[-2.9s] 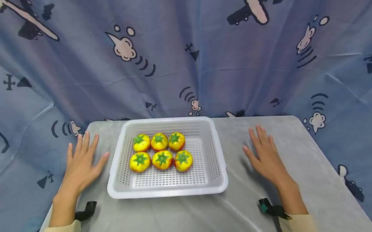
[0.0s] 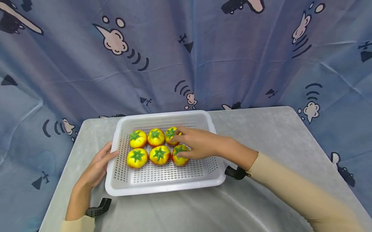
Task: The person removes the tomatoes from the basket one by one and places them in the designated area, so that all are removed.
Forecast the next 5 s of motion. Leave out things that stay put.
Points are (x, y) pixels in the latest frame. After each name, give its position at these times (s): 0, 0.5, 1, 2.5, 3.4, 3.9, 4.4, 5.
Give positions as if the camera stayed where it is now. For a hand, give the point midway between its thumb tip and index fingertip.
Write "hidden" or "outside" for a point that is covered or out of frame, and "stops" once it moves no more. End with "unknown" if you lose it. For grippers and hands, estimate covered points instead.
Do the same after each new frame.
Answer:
yellow-red tomato: (181, 155) (180, 156) (180, 157) (181, 155) (190, 139) (201, 127) (210, 124) (228, 119)
right hand: (180, 150) (179, 158) (182, 162) (185, 156) (194, 140) (204, 129) (214, 125) (232, 119)

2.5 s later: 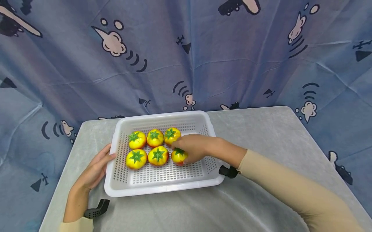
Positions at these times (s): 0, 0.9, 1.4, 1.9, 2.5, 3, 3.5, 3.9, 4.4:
yellow-red tomato: (180, 155) (189, 139) (199, 127) (209, 124) (227, 119) (227, 129) (225, 132) stops
right hand: (184, 157) (192, 140) (203, 129) (213, 125) (230, 118) (231, 129) (229, 132) stops

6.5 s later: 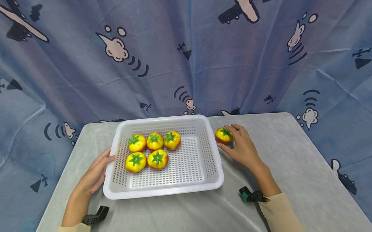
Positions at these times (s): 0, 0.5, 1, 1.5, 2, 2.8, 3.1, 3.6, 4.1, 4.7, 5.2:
right hand: (229, 136) (228, 135) (227, 132) (219, 125) (200, 128) (172, 147) (167, 152) (163, 160) (161, 163) stops

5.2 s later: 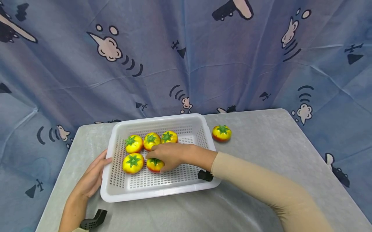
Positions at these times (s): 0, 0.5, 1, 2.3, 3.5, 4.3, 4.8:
yellow-red tomato: (156, 163) (157, 160) (164, 155) (188, 138) (216, 131) (232, 128) (238, 128)
right hand: (160, 165) (160, 162) (166, 157) (190, 139) (219, 132) (235, 128) (241, 127)

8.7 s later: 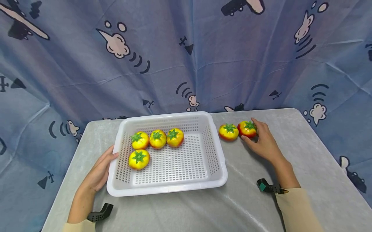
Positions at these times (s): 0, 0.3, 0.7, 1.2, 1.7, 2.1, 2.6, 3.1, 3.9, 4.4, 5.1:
right hand: (253, 128) (253, 128) (253, 128) (252, 129) (251, 127) (244, 126) (229, 127) (207, 132) (173, 138) (154, 140) (142, 158)

